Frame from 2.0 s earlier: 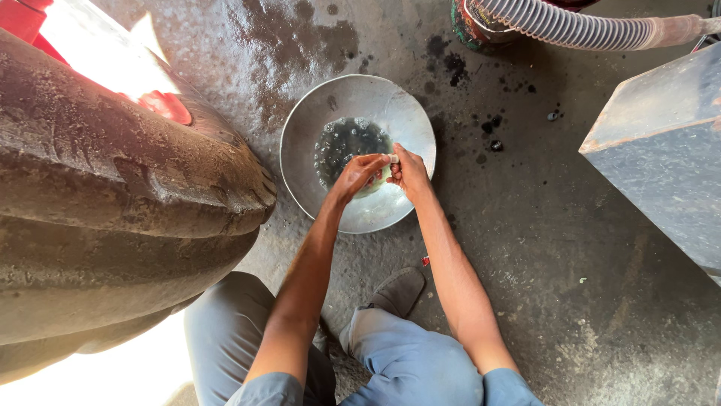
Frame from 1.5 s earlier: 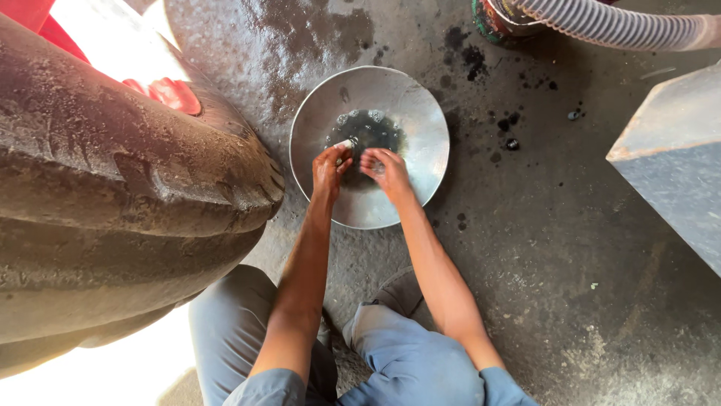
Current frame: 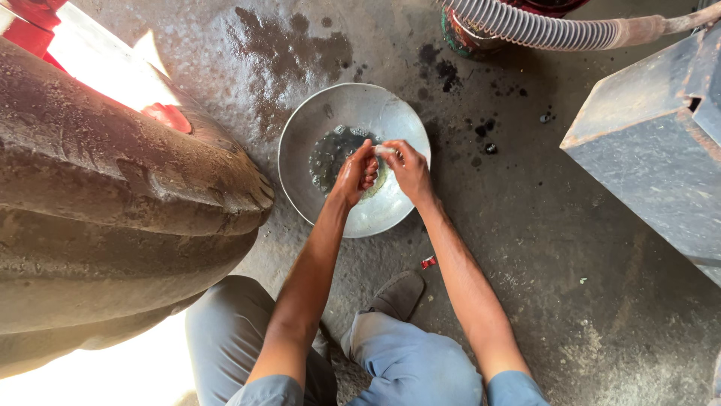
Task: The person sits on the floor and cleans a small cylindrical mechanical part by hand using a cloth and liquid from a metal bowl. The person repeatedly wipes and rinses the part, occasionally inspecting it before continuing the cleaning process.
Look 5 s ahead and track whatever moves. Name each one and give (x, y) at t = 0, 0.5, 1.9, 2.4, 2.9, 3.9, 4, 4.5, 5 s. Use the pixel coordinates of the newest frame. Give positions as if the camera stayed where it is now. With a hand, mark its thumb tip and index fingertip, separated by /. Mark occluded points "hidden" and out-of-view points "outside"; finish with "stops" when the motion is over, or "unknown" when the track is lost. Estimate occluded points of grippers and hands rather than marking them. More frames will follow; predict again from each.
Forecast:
small cream cylindrical filter with spring: (383, 150) (416, 141) (355, 200) (383, 172) (396, 188) (387, 172) (389, 166) (394, 166) (399, 173)
left hand: (368, 141)/(376, 156) (356, 156)/(361, 148) (336, 164)/(341, 162) (345, 161)/(352, 160) (348, 164)/(356, 164) (353, 169)/(360, 169) (353, 169)/(360, 169) (356, 168)/(362, 168) (354, 146)/(359, 146)
right hand: (386, 155)/(388, 147) (431, 137)/(419, 140) (356, 186)/(364, 190) (386, 179)/(392, 174) (386, 182)/(390, 181) (394, 160)/(394, 162) (398, 164)/(399, 163) (393, 170)/(395, 169) (388, 171)/(395, 172)

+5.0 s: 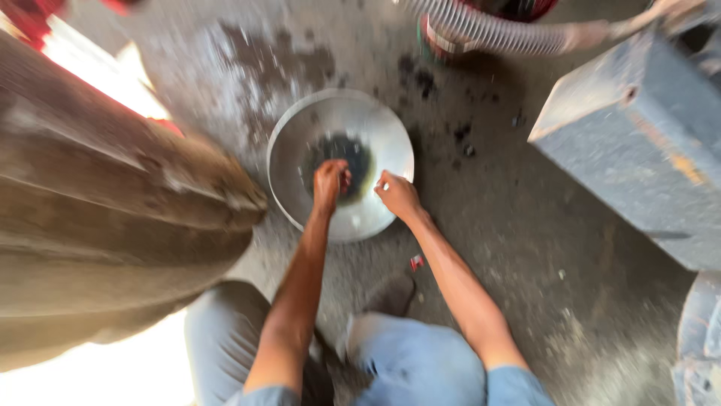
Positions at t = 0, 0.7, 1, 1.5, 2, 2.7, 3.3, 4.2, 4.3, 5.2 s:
small cream cylindrical filter with spring: (384, 185) (366, 147) (381, 154) (383, 147) (386, 142) (402, 120) (412, 111) (369, 128) (370, 125) (358, 129)
left hand: (342, 163)/(346, 163) (374, 172)/(363, 136) (388, 177)/(383, 143) (381, 158)/(386, 131) (399, 159)/(390, 125) (379, 167)/(397, 142) (385, 157)/(393, 161) (372, 136)/(367, 125) (360, 122)/(365, 126) (344, 118)/(353, 138)
right hand: (374, 184)/(381, 185) (383, 126)/(380, 128) (389, 128)/(375, 124) (391, 115)/(377, 117) (393, 108)/(380, 110) (416, 93)/(401, 96) (430, 91)/(421, 90) (385, 107)/(389, 120) (385, 108)/(386, 118) (373, 128)/(376, 127)

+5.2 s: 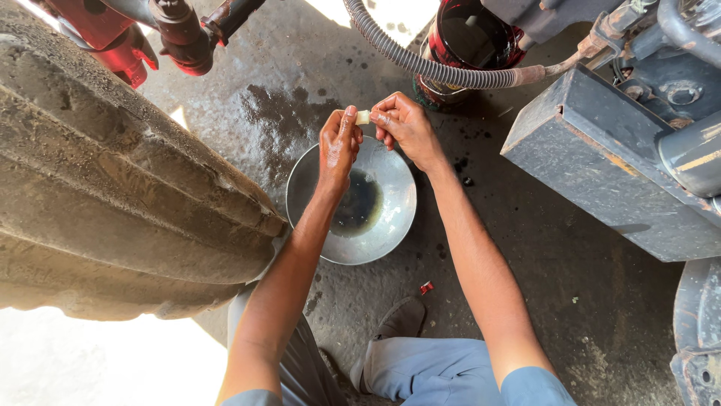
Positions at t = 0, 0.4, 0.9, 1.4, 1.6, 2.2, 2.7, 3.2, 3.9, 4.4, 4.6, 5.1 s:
small cream cylindrical filter with spring: (362, 117) (361, 120) (359, 120) (345, 128) (344, 128) (342, 125) (340, 122) (331, 125) (365, 107) (345, 150) (358, 122) (375, 132)
left hand: (350, 107)/(358, 127) (349, 110)/(356, 128) (343, 107)/(359, 130) (333, 106)/(347, 132) (329, 107)/(345, 132) (323, 102)/(341, 126) (332, 101)/(341, 120) (322, 107)/(330, 125) (338, 109)/(356, 109) (336, 132)/(340, 113) (336, 129)/(341, 109) (357, 120)/(360, 90)
right hand: (373, 114)/(376, 115) (369, 115)/(374, 120) (375, 103)/(373, 122) (356, 134)/(352, 126) (353, 136)/(350, 125) (357, 128)/(355, 121) (357, 123)/(355, 120) (344, 128)/(342, 127) (381, 104)/(377, 99) (343, 138)/(347, 134) (361, 115)/(363, 114) (371, 111)/(377, 124)

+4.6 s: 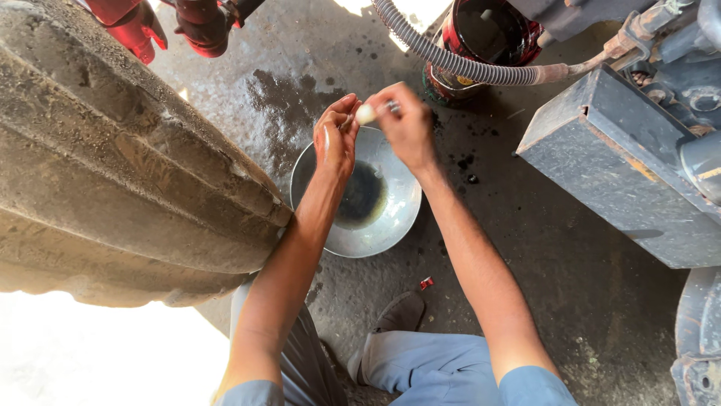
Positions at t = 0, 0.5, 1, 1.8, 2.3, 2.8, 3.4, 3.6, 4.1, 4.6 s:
small cream cylindrical filter with spring: (370, 113) (386, 124) (388, 128) (397, 130) (400, 122) (398, 134) (392, 135) (394, 133) (401, 134) (398, 122)
tiny tan sealing ring: hidden (366, 107) (375, 109) (383, 111) (380, 108) (376, 106) (375, 109) (376, 109) (380, 112) (377, 107)
left hand: (344, 120)/(350, 99) (368, 111)/(373, 80) (370, 121)/(379, 92) (385, 115)/(389, 97) (381, 111)/(389, 111) (373, 102)/(383, 101) (374, 104)/(380, 101) (375, 105)/(380, 101) (377, 107)/(380, 107) (372, 105)/(376, 101)
right hand: (373, 106)/(375, 105) (383, 103)/(388, 116) (384, 107)/(382, 109) (389, 111)/(392, 111) (389, 113)/(394, 112) (390, 112)/(387, 105) (384, 110)/(384, 105) (383, 107)/(383, 103) (389, 107)/(389, 111) (398, 97)/(394, 101)

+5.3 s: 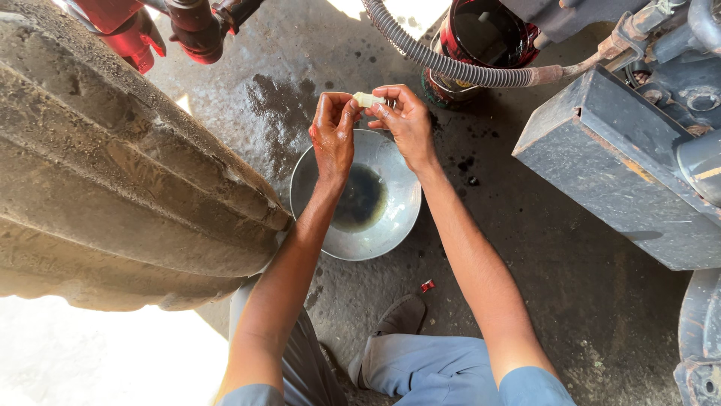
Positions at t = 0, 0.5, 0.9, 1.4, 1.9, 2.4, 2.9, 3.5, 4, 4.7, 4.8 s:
small cream cylindrical filter with spring: (366, 100) (371, 99) (376, 103) (374, 107) (372, 104) (376, 99) (380, 105) (382, 106) (373, 98) (368, 97) (366, 98)
left hand: (353, 99)/(352, 102) (354, 108)/(356, 92) (362, 115)/(365, 93) (362, 105)/(363, 98) (362, 103)/(362, 95) (358, 99)/(364, 101) (367, 105)/(369, 96) (372, 108)/(371, 98) (358, 101)/(358, 91) stops
right hand: (376, 106)/(376, 93) (375, 106)/(376, 93) (376, 109)/(377, 97) (372, 115)/(374, 101) (371, 112)/(374, 96) (388, 101)/(381, 97) (390, 96)/(382, 107) (391, 94)/(383, 106) (401, 88)/(389, 89) (392, 100)/(391, 90) (388, 103)/(388, 92)

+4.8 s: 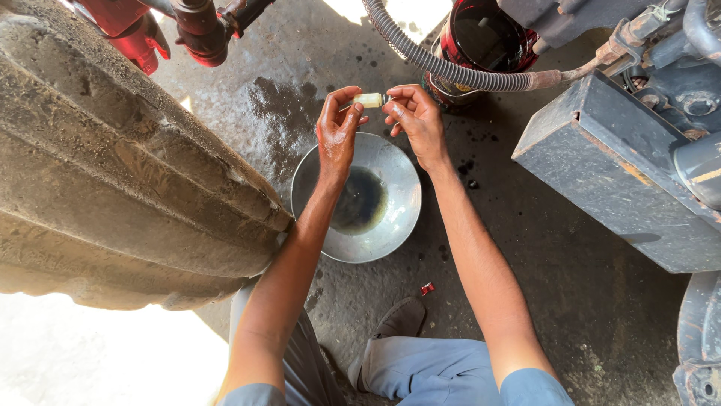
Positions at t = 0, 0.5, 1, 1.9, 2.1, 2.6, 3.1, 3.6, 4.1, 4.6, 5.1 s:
left hand: (358, 104)/(357, 91) (369, 112)/(348, 83) (357, 107)/(364, 111) (368, 106)/(367, 105) (367, 106)/(365, 108) (355, 120)/(352, 105) (368, 107)/(359, 80) (368, 106)/(362, 85) (370, 109)/(368, 97) (355, 110)/(357, 96) (363, 107)/(361, 94)
right hand: (390, 106)/(390, 95) (388, 105)/(390, 95) (392, 105)/(395, 93) (384, 117)/(388, 106) (385, 117)/(388, 106) (395, 108)/(396, 100) (388, 112)/(384, 108) (386, 107)/(381, 101) (391, 106)/(387, 105) (395, 101)/(392, 110) (399, 97)/(390, 95)

